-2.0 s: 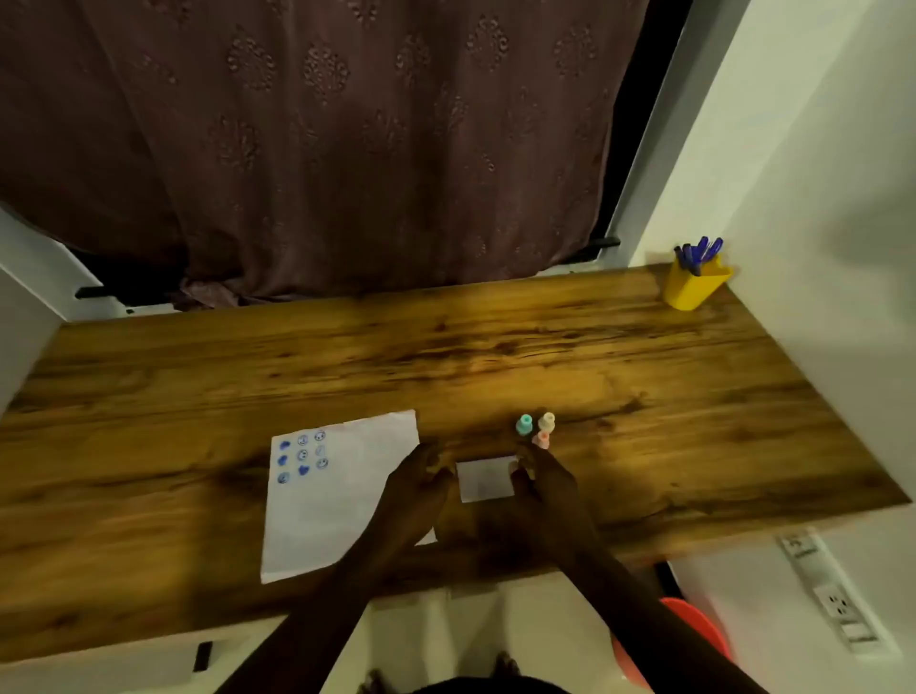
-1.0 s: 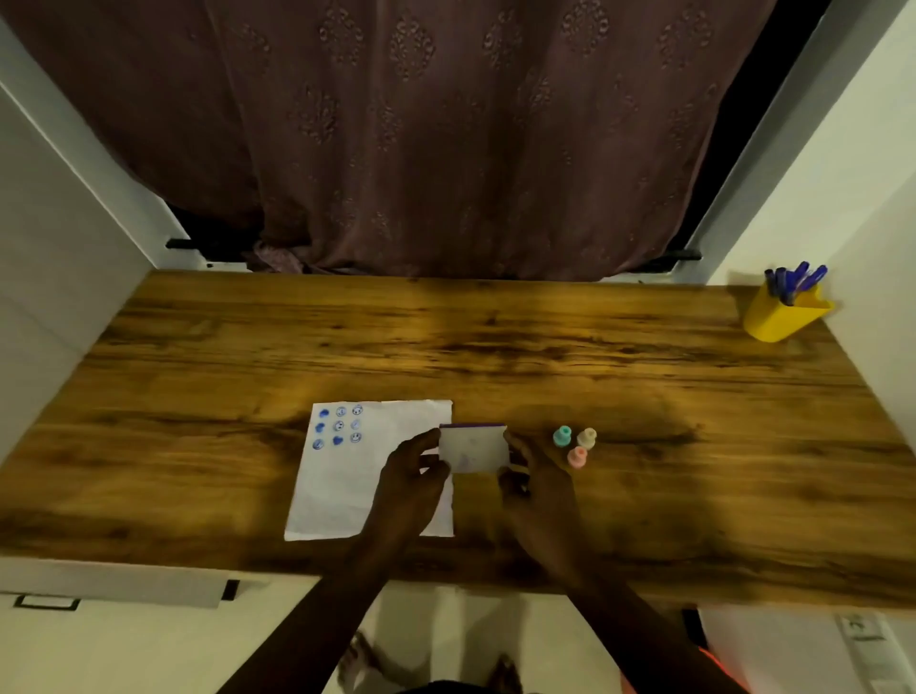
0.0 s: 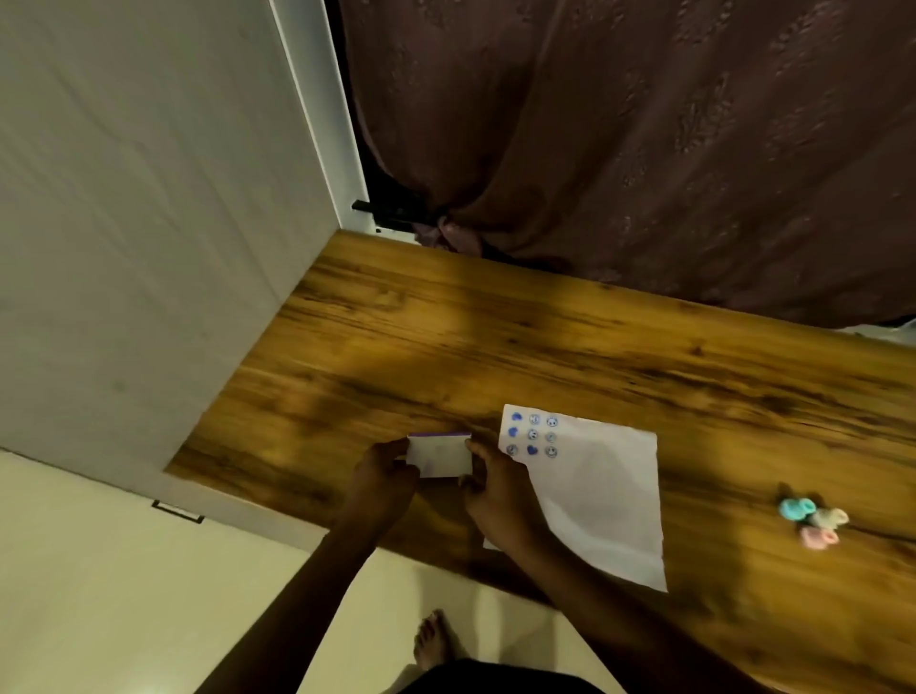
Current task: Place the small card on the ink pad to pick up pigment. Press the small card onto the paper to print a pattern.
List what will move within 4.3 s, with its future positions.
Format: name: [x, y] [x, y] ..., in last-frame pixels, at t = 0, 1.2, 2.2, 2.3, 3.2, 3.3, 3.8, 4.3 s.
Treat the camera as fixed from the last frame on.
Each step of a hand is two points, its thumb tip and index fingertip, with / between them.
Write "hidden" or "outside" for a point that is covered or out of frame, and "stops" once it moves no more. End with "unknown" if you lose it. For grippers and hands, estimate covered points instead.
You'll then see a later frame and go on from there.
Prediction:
blue ink pad with white lid: [439, 456] [444, 456] [442, 440] stops
small pink stamp: [817, 538] [817, 538] [817, 538] [817, 538] [817, 542] [817, 542] [817, 544] [730, 507]
left hand: [410, 470]/[407, 447] [436, 441]/[447, 430] [431, 412]/[439, 393] [437, 405]/[443, 383] [702, 504]/[708, 488] [721, 515]/[726, 499] [754, 528]/[751, 512] [738, 516]/[746, 487]
right hand: [462, 476]/[468, 436] [473, 462]/[483, 432] [472, 463]/[479, 435] [474, 468]/[484, 434] [771, 517]/[775, 489] [811, 532]/[812, 500] [838, 544]/[826, 534] [757, 501]/[742, 520]

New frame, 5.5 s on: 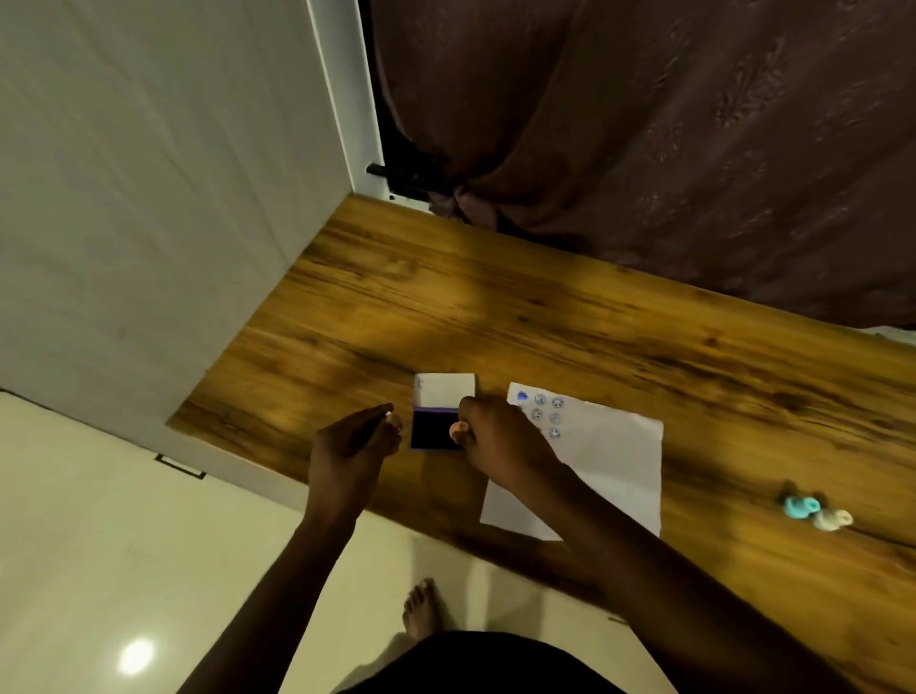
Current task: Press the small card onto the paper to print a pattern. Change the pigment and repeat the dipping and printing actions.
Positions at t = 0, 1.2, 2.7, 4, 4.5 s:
small pink stamp: [459, 431] [527, 424] [570, 426] [783, 609] [770, 606]
left hand: [393, 416]/[394, 405] [415, 426]/[419, 409] [488, 443]/[489, 425] [726, 545]/[743, 556] [730, 545]/[745, 556]
right hand: [456, 425]/[463, 417] [522, 427]/[532, 420] [566, 425]/[567, 423] [778, 592]/[780, 613] [757, 595]/[767, 598]

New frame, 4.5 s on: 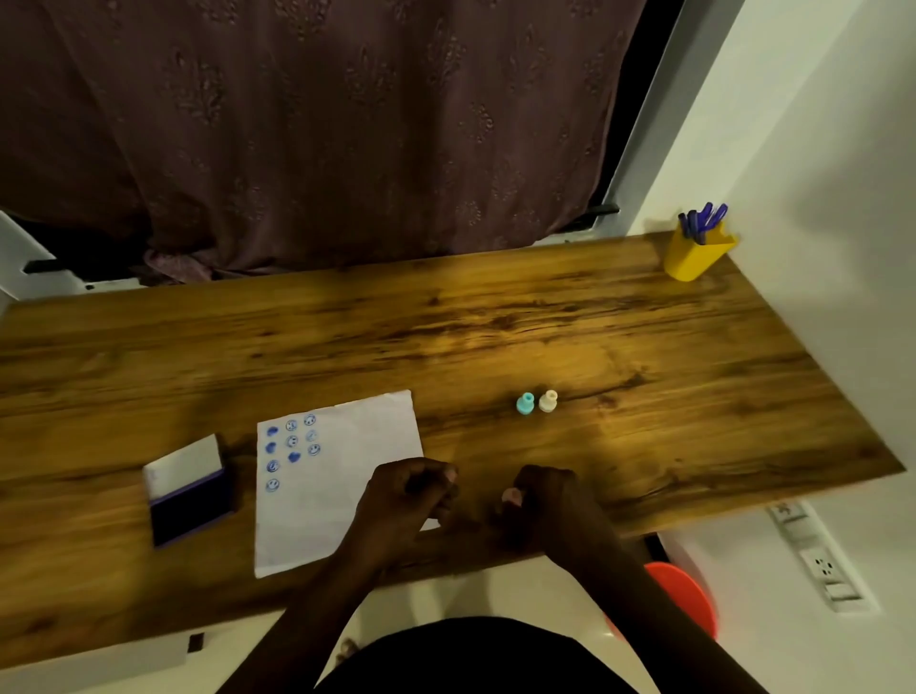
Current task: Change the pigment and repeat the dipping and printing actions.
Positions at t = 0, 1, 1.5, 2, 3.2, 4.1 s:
small teal stamp: [525, 403] [441, 424] [329, 465] [234, 481] [217, 499] [296, 468]
left hand: [452, 470]/[460, 473] [412, 454]/[404, 425] [310, 481]/[309, 457] [140, 529]/[142, 508] [86, 544]/[99, 526] [136, 534]/[141, 510]
right hand: [502, 495]/[516, 490] [440, 405]/[447, 424] [329, 457]/[327, 456] [214, 494]/[231, 477] [211, 508]/[206, 480] [279, 485]/[287, 458]

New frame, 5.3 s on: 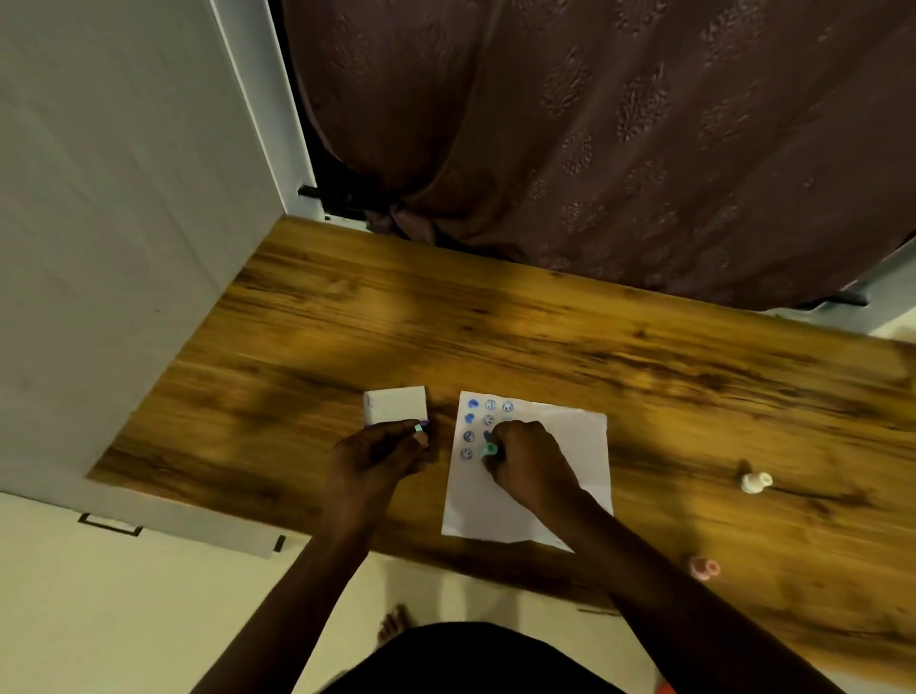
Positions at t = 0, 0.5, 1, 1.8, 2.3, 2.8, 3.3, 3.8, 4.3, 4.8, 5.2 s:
small teal stamp: [491, 449] [568, 469] [641, 528] [785, 560] [741, 577] stops
small cream stamp: [756, 482] [756, 482] [756, 482] [756, 482] [756, 482] [756, 482] [749, 468] [661, 474] [572, 444] [405, 444] [377, 448]
left hand: [418, 442]/[417, 422] [513, 481]/[516, 463] [627, 518]/[630, 510] [709, 536]/[711, 524] [703, 525]/[714, 522] [690, 515]/[699, 511] [672, 507]/[683, 497] [660, 487]/[669, 464] [541, 479]/[539, 462] [360, 467]/[364, 457] [301, 470]/[307, 459]
right hand: [484, 456]/[486, 428] [564, 471]/[563, 461] [640, 538]/[638, 516] [786, 564]/[790, 555] [745, 578]/[741, 561] [767, 509]/[782, 493] [755, 464]/[759, 472] [685, 463]/[675, 474] [575, 453]/[568, 432] [402, 447]/[407, 434] [375, 444]/[376, 430]

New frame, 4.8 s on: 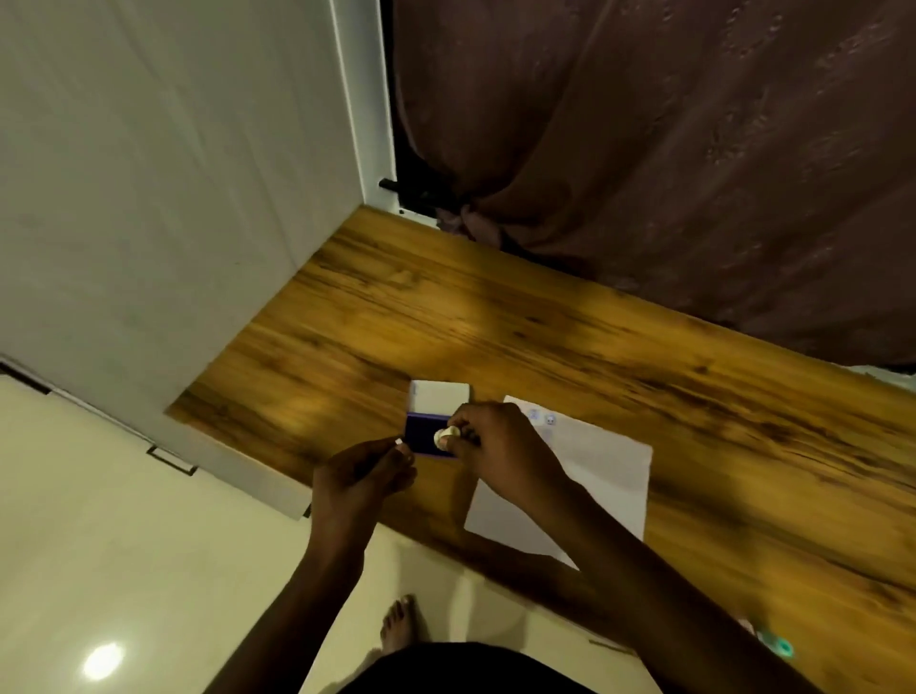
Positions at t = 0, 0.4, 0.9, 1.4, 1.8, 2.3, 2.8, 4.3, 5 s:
small cream stamp: [447, 436] [418, 435] [419, 440] [419, 433] [539, 441] [551, 460] [549, 464] [705, 559] [782, 584]
left hand: [402, 449]/[407, 440] [348, 441]/[355, 432] [361, 431]/[367, 426] [381, 422]/[392, 418] [417, 434]/[422, 421] [434, 438]/[433, 422] [434, 438]/[434, 423] [701, 551]/[708, 540] [782, 581]/[780, 585]
right hand: [444, 438]/[450, 427] [417, 430]/[420, 418] [416, 438]/[421, 419] [424, 434]/[425, 413] [532, 444]/[541, 438] [538, 463]/[549, 451] [536, 470]/[546, 443] [716, 574]/[712, 548] [814, 601]/[797, 590]

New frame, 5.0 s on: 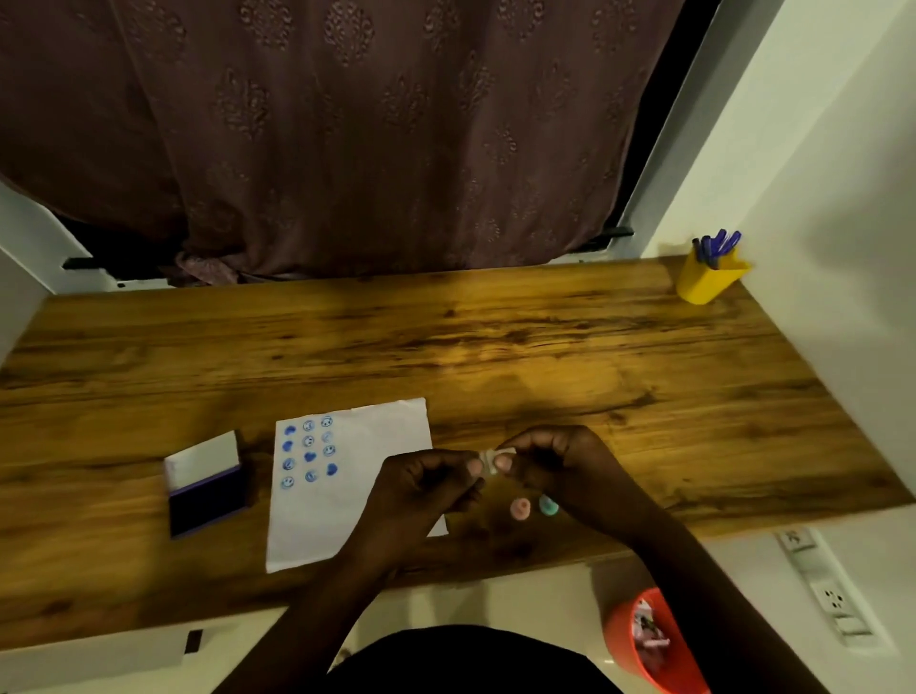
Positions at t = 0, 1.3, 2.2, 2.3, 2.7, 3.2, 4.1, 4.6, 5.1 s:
blue ink pad with white lid: [205, 484] [205, 484] [205, 484] [205, 484] [201, 488] [200, 499] [209, 518] stops
small cream stamp: [495, 461] hidden [509, 483] stops
left hand: [474, 462]/[483, 464] [351, 463]/[354, 457] [114, 476]/[136, 469] [116, 474]/[138, 474] [126, 480]/[156, 471] [110, 503]/[140, 487] [156, 549]/[150, 519] [168, 559]/[148, 526] [163, 556]/[154, 527]
right hand: [504, 462]/[499, 460] [441, 443]/[437, 431] [238, 447]/[231, 440] [233, 451]/[225, 444] [229, 449]/[229, 442] [226, 465]/[226, 454] [223, 496]/[230, 491] [233, 503]/[233, 491] [241, 507]/[233, 491]

